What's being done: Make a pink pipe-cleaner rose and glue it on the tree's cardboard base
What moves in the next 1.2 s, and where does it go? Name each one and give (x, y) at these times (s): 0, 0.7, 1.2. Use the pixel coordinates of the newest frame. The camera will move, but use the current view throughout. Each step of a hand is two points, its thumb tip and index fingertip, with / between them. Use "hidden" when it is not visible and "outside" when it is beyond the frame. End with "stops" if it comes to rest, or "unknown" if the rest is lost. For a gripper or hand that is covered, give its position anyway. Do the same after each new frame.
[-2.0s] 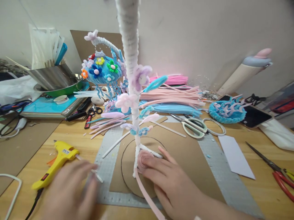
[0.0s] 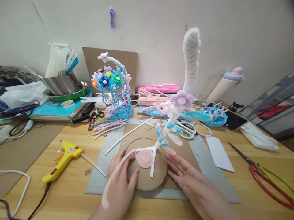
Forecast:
right hand: (177, 174)/(169, 154) (176, 180)/(169, 158) (136, 162)/(126, 148)

